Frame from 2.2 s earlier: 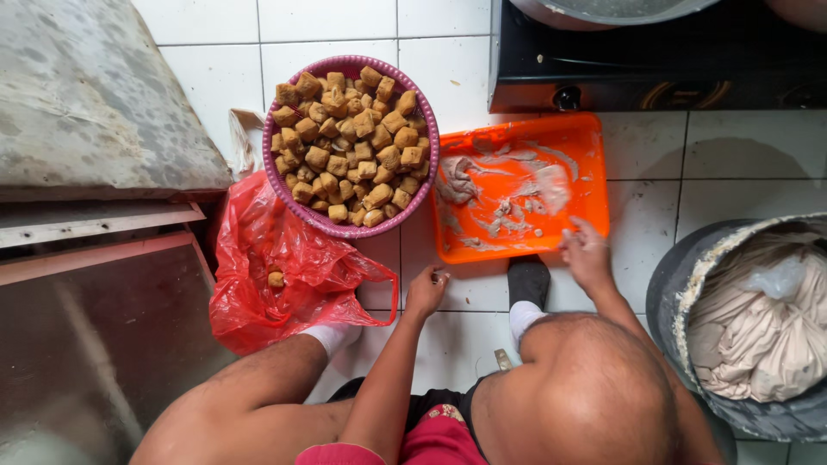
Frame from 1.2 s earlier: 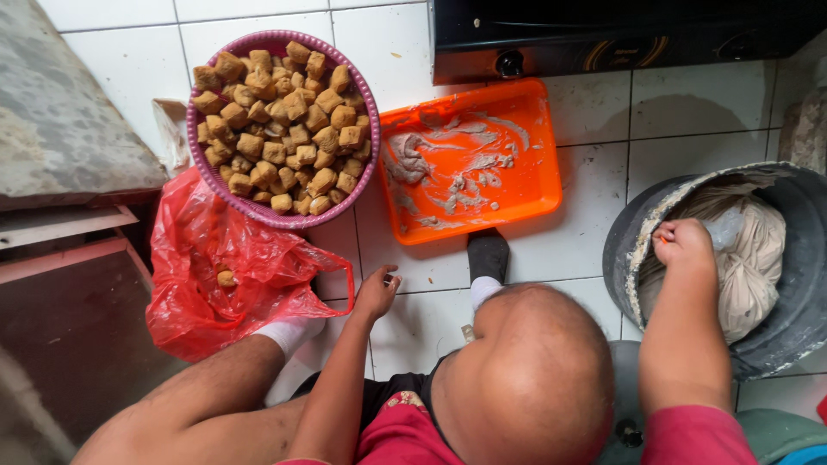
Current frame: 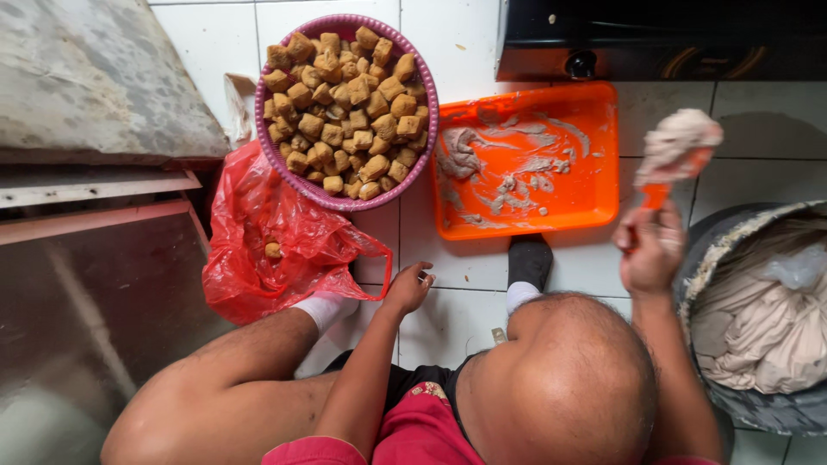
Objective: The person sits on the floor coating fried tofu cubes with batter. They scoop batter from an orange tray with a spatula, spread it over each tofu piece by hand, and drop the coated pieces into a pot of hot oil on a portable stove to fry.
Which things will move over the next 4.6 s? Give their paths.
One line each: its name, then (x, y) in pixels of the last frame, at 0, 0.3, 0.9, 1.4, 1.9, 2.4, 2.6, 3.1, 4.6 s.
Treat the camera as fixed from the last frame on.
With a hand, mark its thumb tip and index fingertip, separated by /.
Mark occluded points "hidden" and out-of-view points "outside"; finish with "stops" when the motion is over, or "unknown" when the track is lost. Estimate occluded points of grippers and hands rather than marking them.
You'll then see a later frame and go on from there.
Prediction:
orange spatula: (663, 178) (489, 181) (748, 290) (721, 388) (729, 268) (814, 244) hidden hidden (505, 147)
left hand: (432, 278)/(428, 266) (427, 275)/(424, 264) (433, 274)/(430, 263) (419, 281)/(417, 269) (414, 292)/(412, 278) (399, 302)/(395, 287) (403, 304)/(400, 290) (401, 308)/(398, 294) (291, 351)/(284, 285)
right hand: (650, 211)/(647, 204) (517, 193)/(511, 180) (732, 322)/(741, 315) (749, 417)/(753, 411) (727, 300)/(730, 279) (792, 256)/(806, 253) (778, 250)/(788, 247) (756, 245)/(757, 239) (501, 177)/(508, 149)

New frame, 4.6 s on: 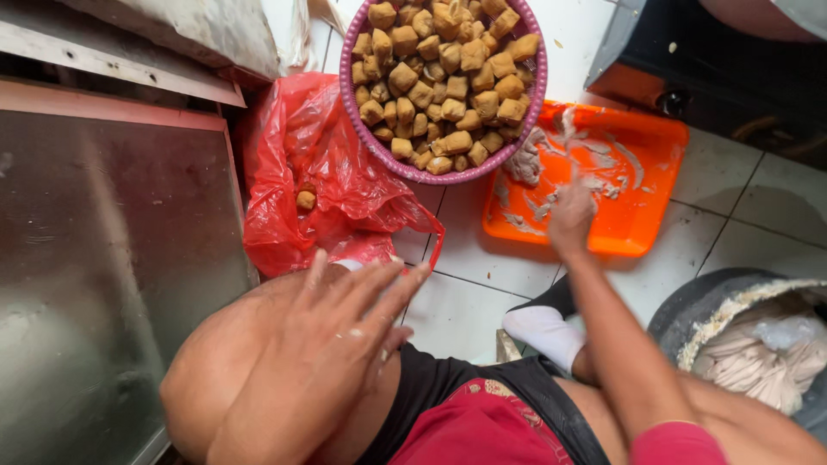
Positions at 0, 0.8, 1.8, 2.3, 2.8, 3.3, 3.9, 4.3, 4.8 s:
orange spatula: (572, 161) (550, 189) (521, 189) (527, 183) (539, 189) (552, 196) (577, 220) (515, 229) (514, 186)
orange plastic tray: (584, 178) (584, 178) (584, 178) (584, 178) (584, 178) (584, 178) (584, 178) (562, 191) (561, 192)
left hand: (407, 331)/(422, 260) (415, 343)/(417, 266) (410, 343)/(419, 264) (410, 336)/(413, 265) (404, 330)/(410, 256) (381, 327)/(385, 246) (411, 339)/(419, 263) (415, 344)/(425, 265) (415, 347)/(424, 271)
right hand: (559, 190)/(574, 164) (574, 231)/(569, 201) (526, 219)/(525, 189) (549, 219)/(537, 192) (561, 217)/(560, 200) (566, 205)/(560, 203) (601, 229)/(601, 223) (530, 226)/(530, 229) (537, 219)/(527, 189)

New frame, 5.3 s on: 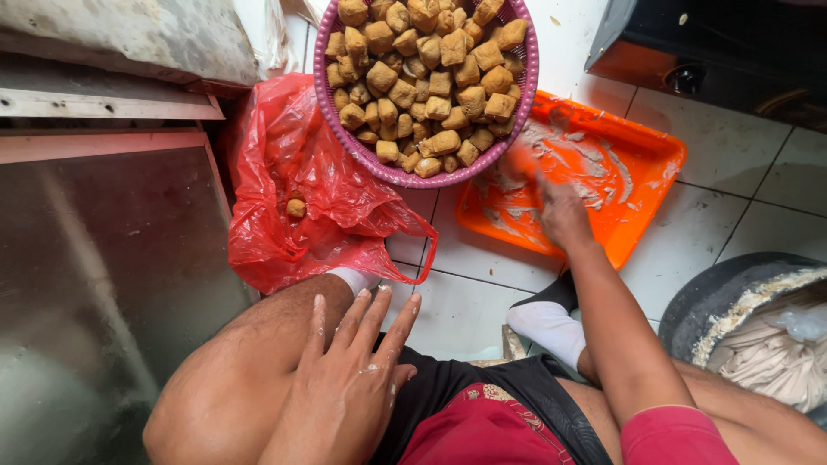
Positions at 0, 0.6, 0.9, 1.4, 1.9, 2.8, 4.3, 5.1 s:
orange spatula: (527, 168) (539, 147) (539, 187) (543, 204) (567, 207) (533, 168) (539, 210) (498, 234)
orange plastic tray: (570, 178) (575, 181) (578, 188) (583, 194) (586, 193) (580, 184) (582, 198) (585, 199)
left hand: (410, 371)/(413, 290) (445, 383)/(456, 318) (426, 379)/(435, 303) (428, 381)/(435, 309) (427, 385)/(430, 307) (482, 256)/(478, 220) (484, 262)/(477, 221) (484, 265)/(479, 222)
right hand: (540, 210)/(539, 176) (563, 143)/(542, 130) (578, 189)/(544, 178) (591, 219)/(562, 204) (582, 209)/(576, 197) (545, 174)/(529, 156) (575, 234)/(550, 206) (507, 250)/(507, 237)

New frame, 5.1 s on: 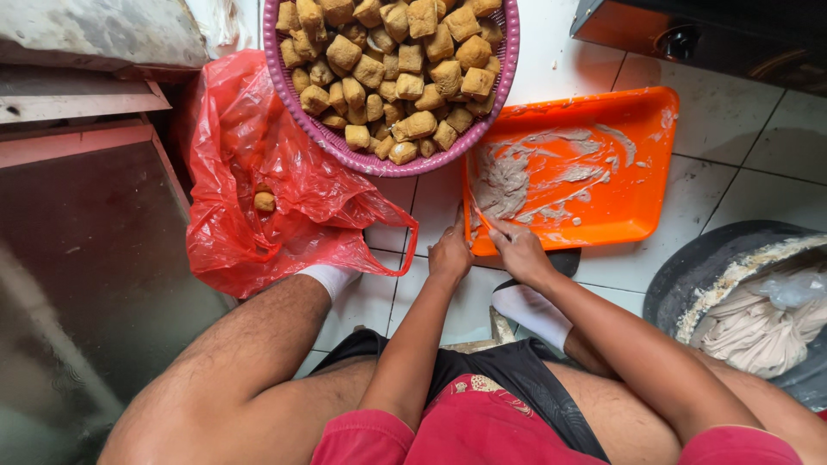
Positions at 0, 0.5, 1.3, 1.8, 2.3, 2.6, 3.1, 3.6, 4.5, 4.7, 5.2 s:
orange spatula: (479, 213) (524, 170) (511, 241) (504, 215) (560, 207) (519, 208) (592, 190) (598, 178) (529, 219) (538, 194) (519, 206)
left hand: (467, 245)/(460, 200) (470, 243)/(463, 203) (468, 243)/(460, 204) (476, 243)/(470, 211) (473, 242)/(468, 211) (474, 244)/(466, 210) (473, 244)/(467, 210) (474, 244)/(467, 207) (474, 245)/(466, 213) stops
right hand: (490, 230)/(489, 216) (529, 200)/(530, 179) (530, 243)/(524, 252) (519, 224)/(504, 224) (571, 222)/(574, 207) (544, 221)/(546, 204) (602, 210)/(583, 212) (597, 205)/(604, 181) (552, 219)/(556, 238) (560, 205)/(557, 216) (545, 208)/(545, 219)

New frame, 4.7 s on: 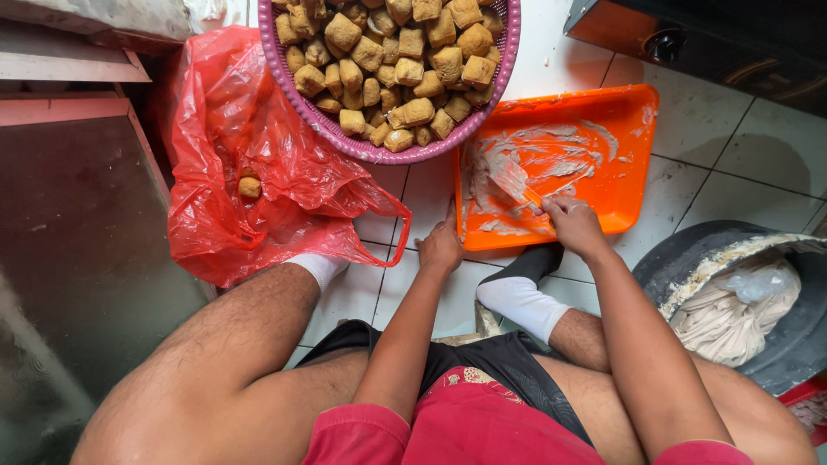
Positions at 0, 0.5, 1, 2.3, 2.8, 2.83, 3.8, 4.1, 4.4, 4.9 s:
orange spatula: (523, 190) (504, 201) (540, 208) (521, 203) (511, 209) (511, 208) (593, 212) (627, 228) (631, 233) (607, 184)
left hand: (458, 240)/(452, 205) (458, 239)/(452, 210) (456, 237)/(452, 204) (462, 239)/(455, 230) (463, 240)/(455, 229) (463, 240)/(456, 229) (449, 212)/(445, 211) (405, 88)/(397, 55) (401, 100)/(401, 77) (543, 187)/(520, 189)
right hand: (544, 201)/(541, 212) (529, 203)/(529, 215) (554, 218)/(551, 235) (535, 227)/(537, 231) (518, 222)/(513, 240) (517, 220)/(512, 238) (633, 225)/(598, 258) (633, 260)/(618, 253) (631, 270)/(623, 264) (580, 226)/(587, 216)

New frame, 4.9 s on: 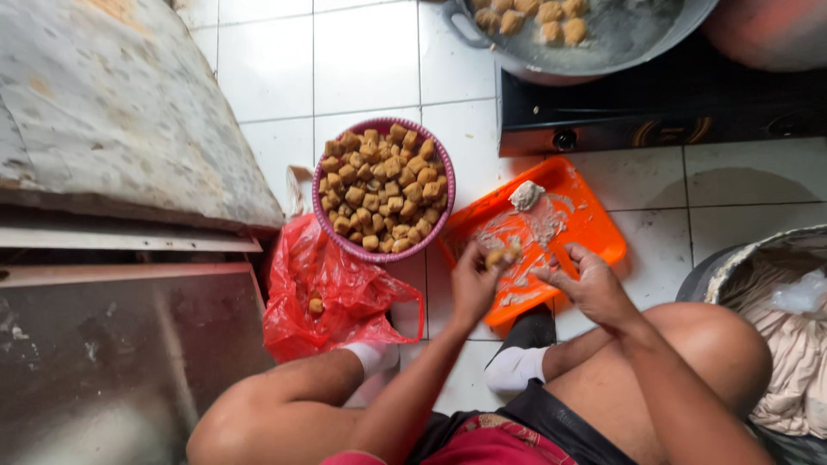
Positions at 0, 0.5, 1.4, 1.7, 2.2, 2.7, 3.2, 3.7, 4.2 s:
orange spatula: (548, 238) (554, 228) (547, 235) (568, 231) (575, 242) (606, 242) (626, 226) (571, 241) (520, 277)
fried tofu cube: (499, 258) (544, 272) (509, 224) (518, 234) (531, 237) (476, 232) (548, 48) (577, 41) (577, 41)
left hand: (508, 255)/(493, 262) (530, 270)/(529, 265) (511, 233)/(506, 223) (508, 248)/(505, 217) (532, 253)/(515, 219) (479, 246)/(481, 236) (514, 129)/(511, 116) (413, 253)/(398, 238) (395, 255)/(385, 237)
right hand: (542, 273)/(550, 267) (548, 265)/(547, 257) (573, 259)/(566, 253) (584, 256)/(591, 241) (587, 265)/(600, 252) (614, 261)/(624, 251) (633, 251)/(630, 249) (575, 259)/(574, 255) (521, 280)/(517, 286)

